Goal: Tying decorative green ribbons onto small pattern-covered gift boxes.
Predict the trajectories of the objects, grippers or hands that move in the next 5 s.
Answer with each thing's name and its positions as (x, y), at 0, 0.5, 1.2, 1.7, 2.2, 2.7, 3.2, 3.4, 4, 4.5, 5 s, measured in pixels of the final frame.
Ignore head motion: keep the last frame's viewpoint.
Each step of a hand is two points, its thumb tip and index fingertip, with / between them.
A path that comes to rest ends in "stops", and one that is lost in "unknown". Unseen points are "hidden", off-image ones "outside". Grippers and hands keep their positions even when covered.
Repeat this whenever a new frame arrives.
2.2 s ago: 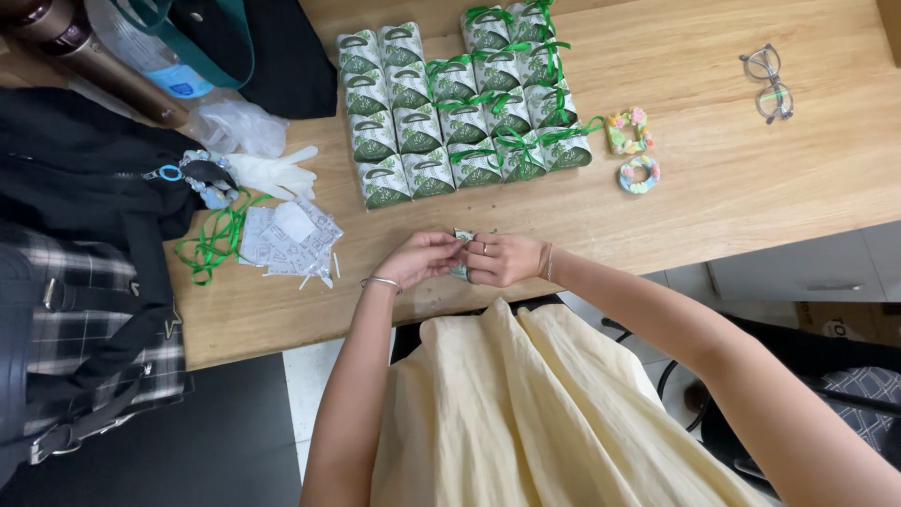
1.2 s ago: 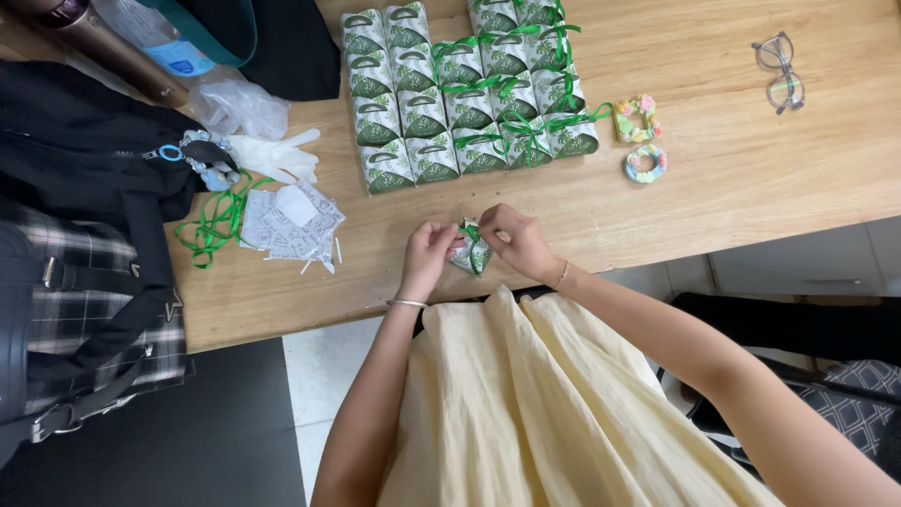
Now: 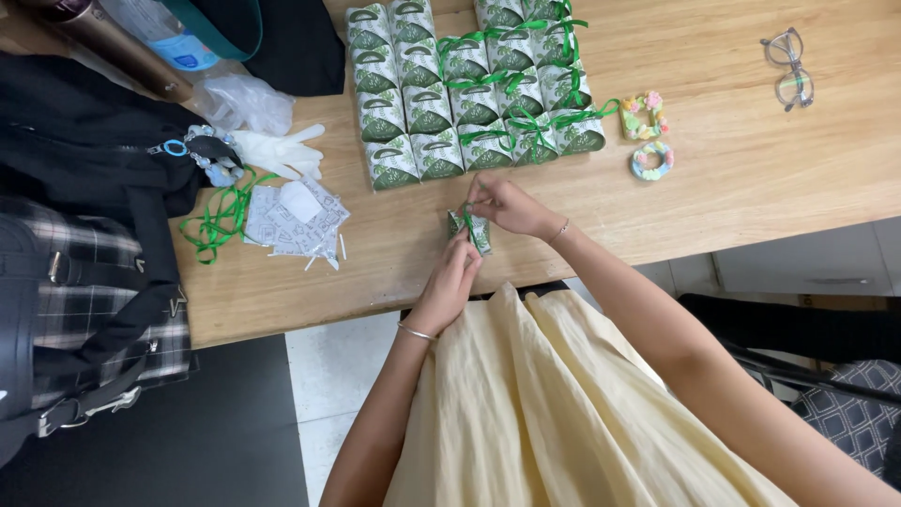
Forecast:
green and white leaf-patterned gift box: (470, 231) (473, 230) (472, 230) (465, 225) (476, 222) (504, 177) (466, 138) (472, 32) outside (451, 8) (451, 8)
green ribbon: (467, 220) (472, 219) (473, 212) (459, 202) (478, 184) (479, 163) (473, 117) (474, 12) outside outside outside
green and white leaf-patterned gift box: (438, 156) (438, 156) (438, 156) (438, 156) (438, 156) (438, 156) (438, 156) (438, 156) (438, 156) (438, 156) (423, 142)
left hand: (476, 257)/(470, 254) (467, 259)/(467, 255) (478, 244)/(448, 224) (453, 211)/(447, 211) (452, 196)/(452, 185) (440, 155)/(446, 148) (470, 106)/(458, 105) (465, 3)/(455, 2) outside outside (416, 138)/(418, 134)
right hand: (473, 207)/(476, 199) (473, 201)/(479, 195) (495, 187)/(493, 180) (517, 202)/(516, 202) (536, 179)/(500, 173) (497, 221)/(515, 149) (517, 245)/(529, 198) (532, 264)/(531, 224) (528, 259)/(530, 216) (523, 258)/(524, 215) (517, 251)/(513, 212)

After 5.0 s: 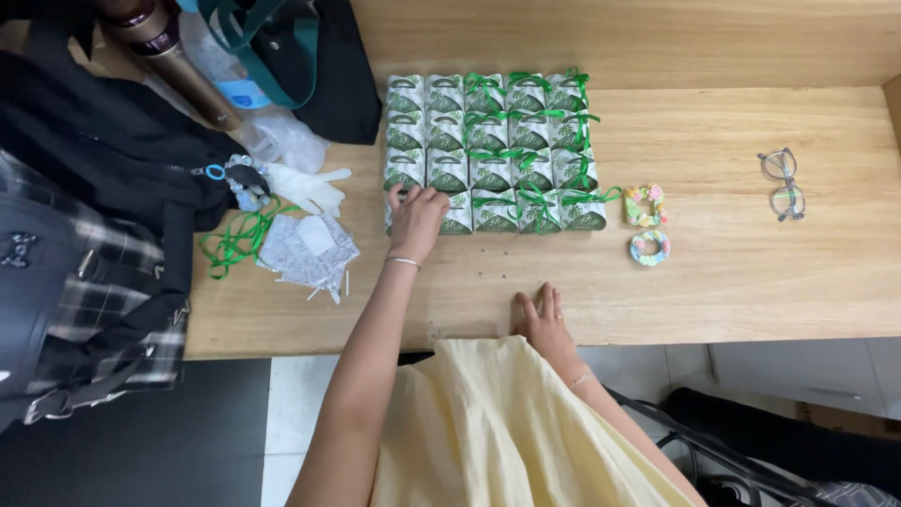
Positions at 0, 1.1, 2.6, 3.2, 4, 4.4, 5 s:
green and white leaf-patterned gift box: (450, 213) (455, 280) (455, 280) (455, 280) (455, 280) (455, 280) (461, 276)
green ribbon: hidden (251, 233) (494, 356) (542, 381) (513, 364) (503, 369) (514, 331)
left hand: (444, 211)/(446, 207) (269, 254)/(251, 236) (463, 368)/(454, 364) (479, 374)/(490, 362) (465, 377)/(467, 369) (450, 380)/(467, 361) (451, 295)/(450, 280)
right hand: (518, 333)/(521, 294) (522, 351)/(522, 322) (542, 300)/(523, 274) (473, 388)/(481, 298) (469, 392)/(483, 305) (462, 384)/(479, 309) (513, 314)/(511, 311)

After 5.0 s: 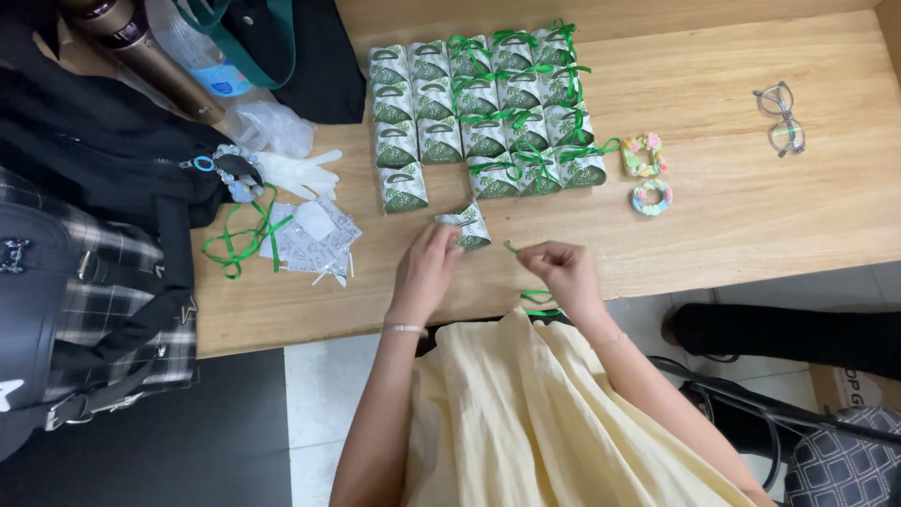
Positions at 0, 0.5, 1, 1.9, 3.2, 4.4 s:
green and white leaf-patterned gift box: (466, 230) (465, 231) (466, 229) (465, 227) (453, 236) (483, 252)
green ribbon: (529, 275) (516, 250) (485, 251) (481, 222) (474, 218) (488, 204)
left hand: (461, 250)/(458, 235) (463, 230)/(456, 228) (461, 229)/(462, 219) (408, 216)/(414, 224) (443, 188)/(431, 174) (487, 202)/(483, 173)
right hand: (525, 258)/(522, 255) (477, 232)/(482, 229) (476, 234)/(469, 227) (509, 215)/(498, 209) (516, 201)/(506, 204) (489, 210)/(480, 219)

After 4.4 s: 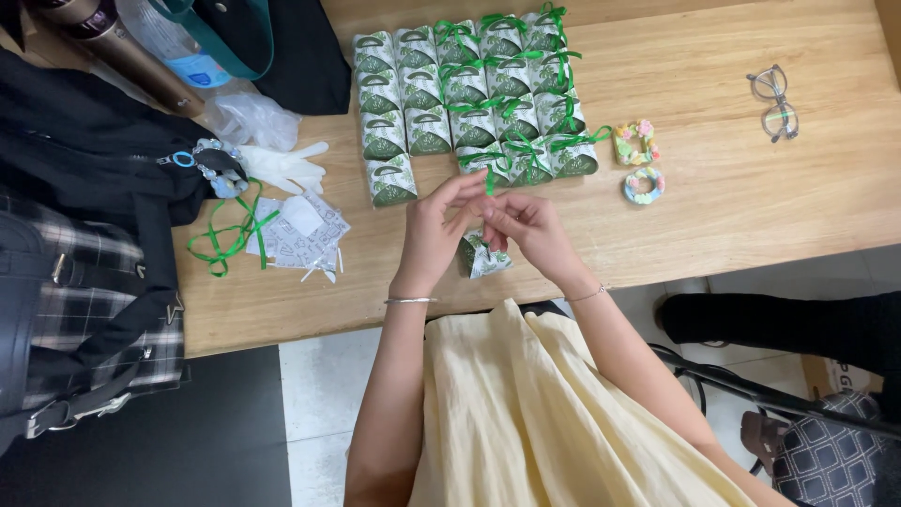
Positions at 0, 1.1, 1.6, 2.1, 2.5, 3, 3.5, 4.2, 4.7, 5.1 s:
green ribbon: (489, 204) (485, 233) (489, 231) (490, 238) (492, 221) (483, 238) (481, 234) (477, 244) (479, 214) (485, 225)
left hand: (488, 203)/(484, 172) (481, 217)/(472, 218) (482, 220)/(477, 219) (480, 220)/(479, 219) (458, 242)/(453, 240) (476, 325)/(467, 318) (500, 321)/(499, 324) (483, 279)/(456, 260) (504, 266)/(478, 232) (496, 259)/(481, 219)
right hand: (490, 210)/(481, 219) (492, 222)/(489, 209) (505, 215)/(495, 205) (496, 236)/(493, 221) (530, 183)/(526, 190) (513, 170)/(512, 176) (458, 155)/(468, 160) (477, 230)/(471, 219) (495, 238)/(496, 230) (500, 237)/(501, 227)

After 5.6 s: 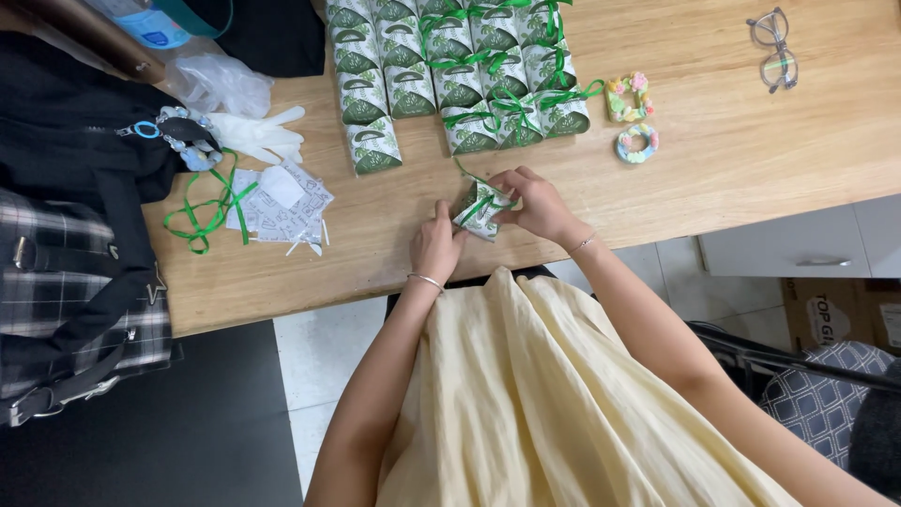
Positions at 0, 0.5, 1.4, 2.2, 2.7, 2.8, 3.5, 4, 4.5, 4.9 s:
green and white leaf-patterned gift box: (480, 210) (478, 219) (473, 208) (474, 201) (466, 203) (467, 202) (462, 193) (467, 200) (473, 212) (476, 216)
green ribbon: (479, 204) (484, 210) (478, 222) (470, 209) (470, 197) (470, 195) (465, 193) (462, 181) (470, 196) (469, 195)
left hand: (468, 233)/(452, 207) (485, 269)/(471, 268) (481, 263)/(463, 266) (455, 245)/(444, 251) (436, 219)/(442, 228) (439, 213)/(450, 226) (441, 177)/(442, 167) (459, 193)/(460, 187) (474, 209)/(465, 207) (470, 202)/(466, 200)
right hand: (497, 219)/(492, 186) (497, 200)/(497, 195) (495, 213)/(497, 209) (505, 195)/(511, 196) (507, 181)/(503, 191) (506, 178)/(499, 187) (501, 163)/(490, 166) (474, 180)/(468, 171) (472, 192)/(468, 185) (478, 198)/(473, 192)

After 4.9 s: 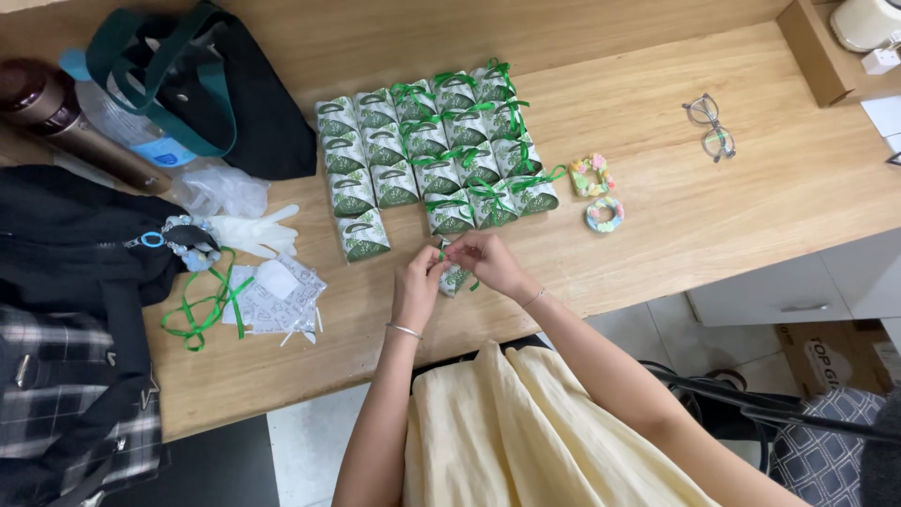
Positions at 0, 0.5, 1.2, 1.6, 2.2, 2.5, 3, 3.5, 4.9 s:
green and white leaf-patterned gift box: (453, 275) (461, 274) (467, 282) (465, 273) (465, 277) (461, 264) (452, 258) (447, 256) (444, 257)
green ribbon: (445, 256) (457, 266) (467, 263) (462, 253) (459, 263) (456, 254) (445, 242) (445, 242) (439, 248)
left hand: (446, 263)/(442, 261) (448, 272)/(450, 265) (461, 269)/(458, 261) (452, 260)/(451, 253) (447, 248)/(444, 244) (440, 246)/(434, 241) (427, 243)/(422, 241) (428, 223)/(426, 218) (420, 252)/(414, 247)
right hand: (453, 258)/(448, 253) (458, 266)/(455, 262) (470, 253)/(469, 255) (472, 251)/(469, 250) (480, 270)/(479, 266) (480, 247)/(477, 240) (460, 229)/(468, 222) (459, 246)/(466, 238) (455, 234)/(444, 215)

